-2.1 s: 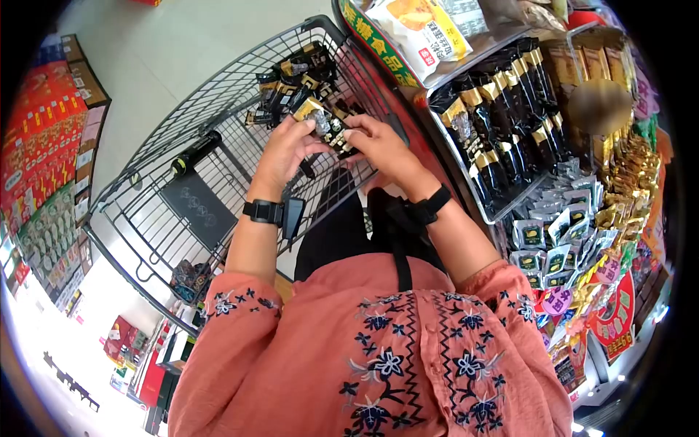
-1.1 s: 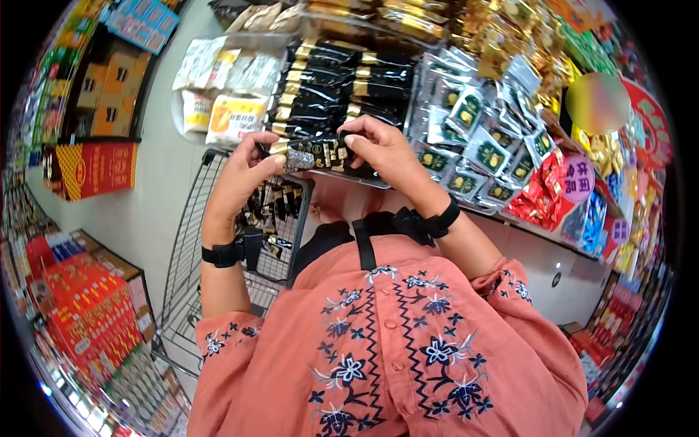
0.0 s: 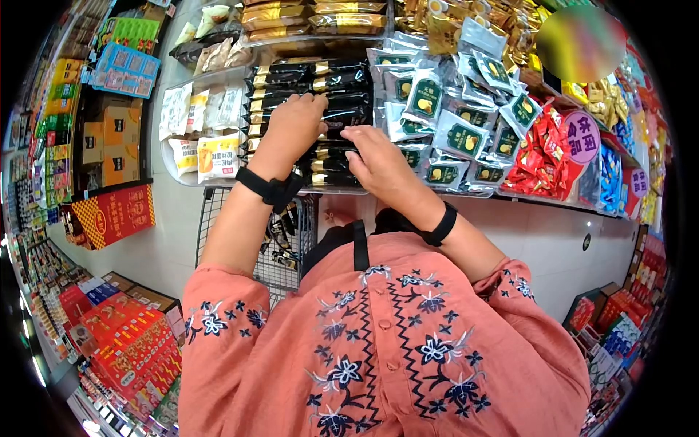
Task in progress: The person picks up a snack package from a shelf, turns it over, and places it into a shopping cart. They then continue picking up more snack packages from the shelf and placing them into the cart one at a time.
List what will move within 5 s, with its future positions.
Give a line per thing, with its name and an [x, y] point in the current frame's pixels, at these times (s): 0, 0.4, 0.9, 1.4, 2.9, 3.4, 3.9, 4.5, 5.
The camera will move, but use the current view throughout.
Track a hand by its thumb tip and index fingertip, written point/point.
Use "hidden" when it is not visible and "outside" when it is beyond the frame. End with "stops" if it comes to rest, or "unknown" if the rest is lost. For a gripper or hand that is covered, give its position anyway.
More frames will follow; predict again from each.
left hand: [321, 124]/[320, 108] [330, 131]/[328, 118] [329, 117]/[332, 109] [326, 114]/[329, 99] [335, 119]/[353, 93] [330, 121]/[342, 97] [319, 122]/[322, 102] [205, 241]/[193, 238] [241, 271]/[240, 271]
right hand: [350, 156]/[346, 134] [346, 159]/[343, 140] [345, 164]/[341, 146] [341, 153]/[341, 129] [336, 153]/[338, 142] [338, 151]/[339, 143] [333, 154]/[332, 145] [257, 231]/[251, 224] [260, 259]/[259, 252]

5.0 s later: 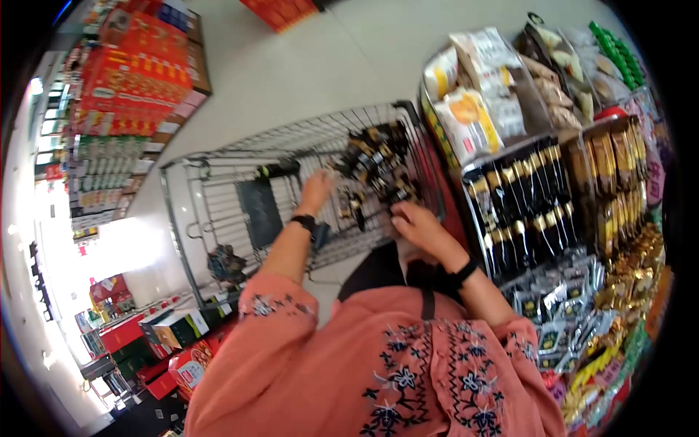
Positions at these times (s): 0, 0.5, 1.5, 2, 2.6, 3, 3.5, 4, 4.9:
black and gold snack packet: hidden hidden [370, 164] [488, 215] [536, 231] [538, 237] [530, 232] [542, 270] [539, 268]
left hand: [331, 177]/[325, 172] [342, 156]/[336, 153] [365, 156]/[371, 154] [478, 231]/[483, 203] [515, 218]/[512, 203] [522, 218]/[521, 203] [539, 237]/[532, 225] [538, 262]/[555, 259] [533, 257]/[552, 261]
right hand: [394, 219]/[394, 210] [394, 214]/[392, 206] [414, 199]/[408, 195] [505, 217]/[481, 203] [556, 249]/[548, 233] [553, 258]/[546, 240] [525, 254]/[517, 241] [511, 272]/[501, 265] [502, 276]/[492, 268]

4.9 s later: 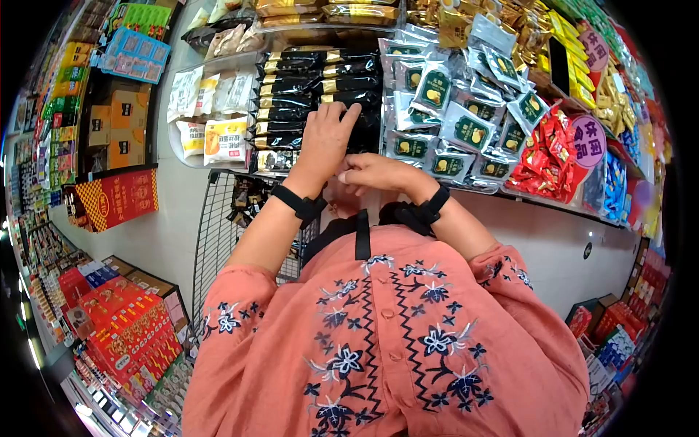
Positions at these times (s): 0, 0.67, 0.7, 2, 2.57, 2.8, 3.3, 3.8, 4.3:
black and gold snack packet: hidden hidden hidden hidden hidden hidden [232, 222] [208, 249] [249, 199]
left hand: [342, 128]/[357, 105] [347, 117]/[355, 93] [348, 117]/[356, 93] [249, 165]/[237, 154] [241, 224]/[235, 230] [244, 213]/[235, 222] [236, 218]/[232, 226] [195, 263]/[192, 245] [228, 228]/[231, 198]
right hand: [339, 177]/[338, 178] [341, 160]/[336, 157] [341, 158]/[336, 155] [292, 179]/[286, 183] [269, 228]/[272, 230] [271, 229]/[276, 232] [270, 231]/[274, 233] [232, 226]/[241, 229] [278, 189]/[271, 175]

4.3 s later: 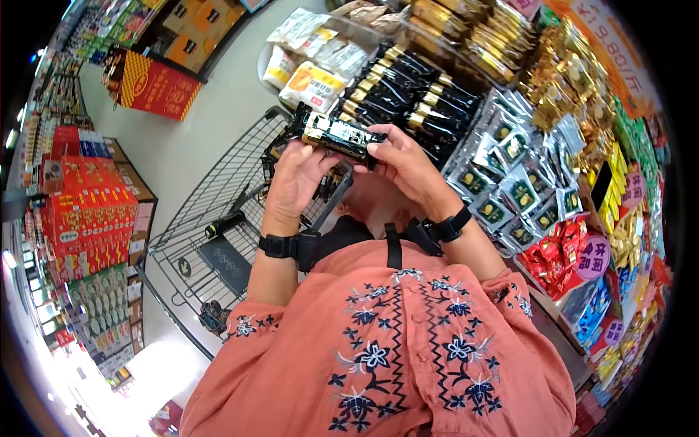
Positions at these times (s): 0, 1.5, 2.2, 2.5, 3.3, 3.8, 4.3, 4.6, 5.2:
black and gold snack packet: [339, 137] [398, 122] [412, 121] [412, 120] [414, 136] [426, 152] [442, 142] stops
left hand: [307, 148]/[323, 125] [397, 117]/[399, 115] [412, 115]/[404, 106] [411, 113]/[403, 110] [399, 132]/[394, 135] [405, 160]/[413, 137] [416, 144]/[423, 131] [422, 143]/[432, 129] [424, 136]/[430, 131]
right hand: [370, 145]/[365, 132] [407, 156]/[395, 158] [411, 178]/[403, 178] [415, 175]/[406, 170] [430, 149]/[426, 139] [432, 165]/[432, 151] [466, 158]/[464, 147] [447, 168]/[444, 159] [428, 168]/[425, 161]

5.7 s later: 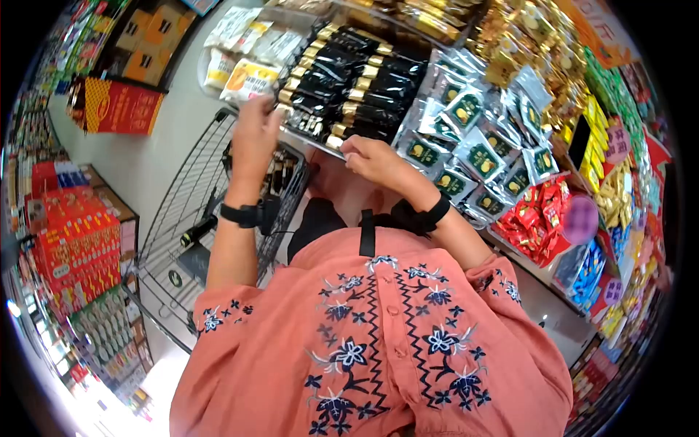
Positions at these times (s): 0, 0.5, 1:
left hand: [279, 112]/[270, 101] [214, 206]/[217, 210] [241, 189]/[229, 191]
right hand: [349, 157]/[343, 152] [282, 187]/[282, 187] [255, 185]/[255, 188]

